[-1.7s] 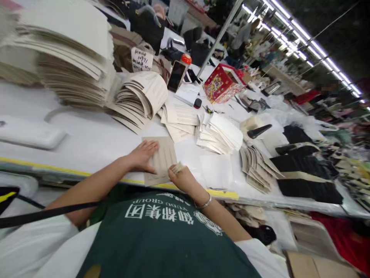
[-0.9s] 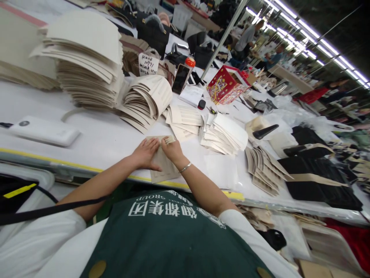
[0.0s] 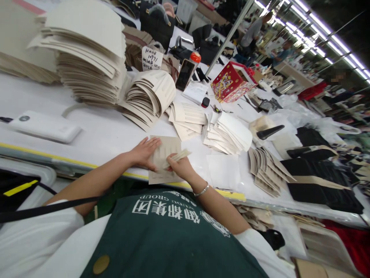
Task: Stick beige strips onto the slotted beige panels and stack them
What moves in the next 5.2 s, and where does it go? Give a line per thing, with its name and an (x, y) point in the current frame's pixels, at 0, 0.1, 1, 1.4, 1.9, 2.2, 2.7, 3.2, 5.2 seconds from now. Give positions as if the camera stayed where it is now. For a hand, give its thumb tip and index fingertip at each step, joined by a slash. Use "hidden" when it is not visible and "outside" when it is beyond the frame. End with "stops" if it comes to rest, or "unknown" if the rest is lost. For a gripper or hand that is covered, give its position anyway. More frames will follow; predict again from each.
beige ribbed panel: (164, 160) (163, 160) (166, 155) (166, 159) (167, 156) (166, 156) (170, 158) (170, 159) (284, 160)
cream flat creasing tool: (180, 155) (175, 147) (169, 157) (162, 139) (211, 177) (206, 165) (212, 166) (206, 163) (272, 176)
left hand: (158, 169)/(161, 143) (156, 169)/(162, 143) (154, 166)/(159, 140) (152, 145)/(158, 134) (154, 166)/(159, 147) (158, 167)/(162, 151) (169, 168)/(170, 151) (170, 168)/(174, 152) (175, 127)/(176, 117)
right hand: (168, 160)/(167, 164) (166, 151)/(164, 154) (160, 160)/(160, 164) (155, 141)/(154, 145) (202, 173)/(199, 177) (201, 165)/(199, 165) (215, 162)/(211, 168) (201, 163)/(200, 165) (269, 170)/(260, 174)

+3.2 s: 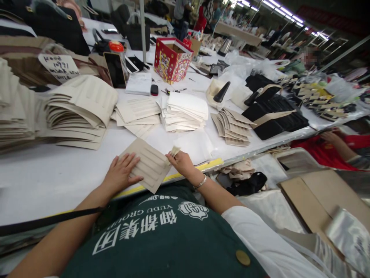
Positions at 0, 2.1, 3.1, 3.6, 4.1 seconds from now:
beige ribbed panel: (146, 164) (238, 116) stops
cream flat creasing tool: (174, 152) (234, 132) (163, 131) (170, 140) (170, 140)
cream panel with four strips: hidden (85, 92) (135, 141) (137, 159) hidden
left hand: (140, 176)/(138, 158) (116, 136)/(114, 125) (102, 158)/(120, 148) (114, 182)/(125, 172) unknown
right hand: (165, 156)/(167, 158) (228, 130)/(224, 137) (166, 131)/(167, 132) (185, 107)/(185, 108) (183, 106)/(184, 108)

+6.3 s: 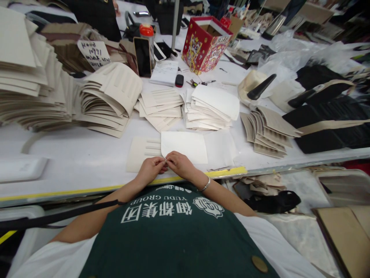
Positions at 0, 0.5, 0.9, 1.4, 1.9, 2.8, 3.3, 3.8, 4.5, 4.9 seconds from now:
beige sheet with white underside: (184, 147) (184, 146) (185, 145) (184, 148) (177, 146) (157, 142) (156, 154) (158, 146) (156, 149) (157, 149)
translucent backing paper: (184, 147) (184, 146) (185, 146) (182, 148) (222, 145) stops
right hand: (168, 162)/(166, 164) (169, 162)/(168, 165) (168, 161)/(167, 164) (169, 158)/(169, 159) (249, 147)/(247, 148) (189, 147)/(185, 143) (177, 162)/(176, 157) (180, 157)/(182, 156) (179, 160)/(179, 157) (180, 160)/(179, 157)

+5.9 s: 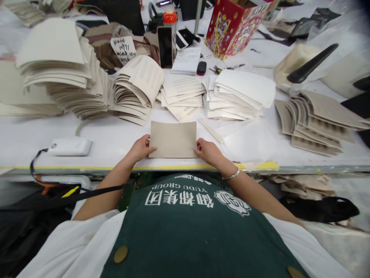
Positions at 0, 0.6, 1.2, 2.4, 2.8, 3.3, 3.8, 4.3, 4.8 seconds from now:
right hand: (197, 150)/(197, 148) (196, 150)/(197, 148) (197, 148)/(196, 145) (197, 129)/(196, 130) (196, 124)/(195, 123) (198, 122)/(196, 119) (185, 160)/(180, 157) (189, 155)/(183, 153) (180, 153)/(182, 147)

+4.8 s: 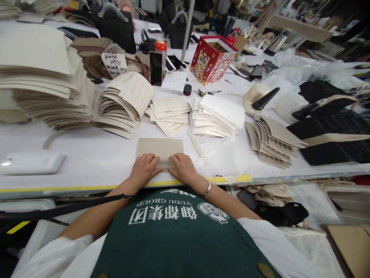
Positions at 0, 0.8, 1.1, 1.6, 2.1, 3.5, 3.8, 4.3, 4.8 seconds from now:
cream flat creasing tool: (195, 144) (195, 144) (195, 144) (195, 144) (195, 144) (193, 133) (189, 133) (194, 151) (159, 146)
left hand: (161, 167)/(156, 163) (163, 166)/(156, 159) (163, 157)/(161, 153) (162, 152)/(162, 149) (163, 147)/(164, 143) (159, 153)/(155, 142) (156, 153)/(155, 143) (144, 154)/(148, 146) (142, 157)/(146, 147)
right hand: (169, 168)/(171, 162) (169, 163)/(171, 160) (167, 158)/(168, 155) (168, 153)/(168, 150) (168, 146)/(167, 143) (194, 141)/(194, 140) (185, 135)/(183, 137) (180, 158)/(178, 157) (152, 154)/(153, 158)

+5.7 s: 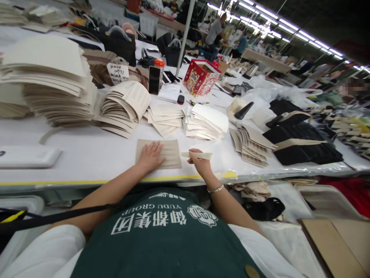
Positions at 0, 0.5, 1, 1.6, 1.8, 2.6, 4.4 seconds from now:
cream flat creasing tool: (197, 155) (188, 144) (159, 135) (160, 135) (170, 146) (161, 140) (155, 145)
beige sheet with white underside: (158, 154) (152, 160) (151, 161) (154, 161) (153, 163) (154, 163) (156, 163)
left hand: (162, 158)/(161, 147) (155, 166)/(160, 157) (154, 154)/(150, 143) (149, 149)/(152, 143) (149, 150)/(152, 144) (149, 149)/(153, 144) (145, 149)/(152, 142)
right hand: (189, 153)/(187, 152) (180, 147)/(178, 146) (156, 140)/(154, 141) (156, 139)/(154, 141) (164, 150)/(163, 153) (157, 145)/(156, 147) (150, 150)/(147, 150)

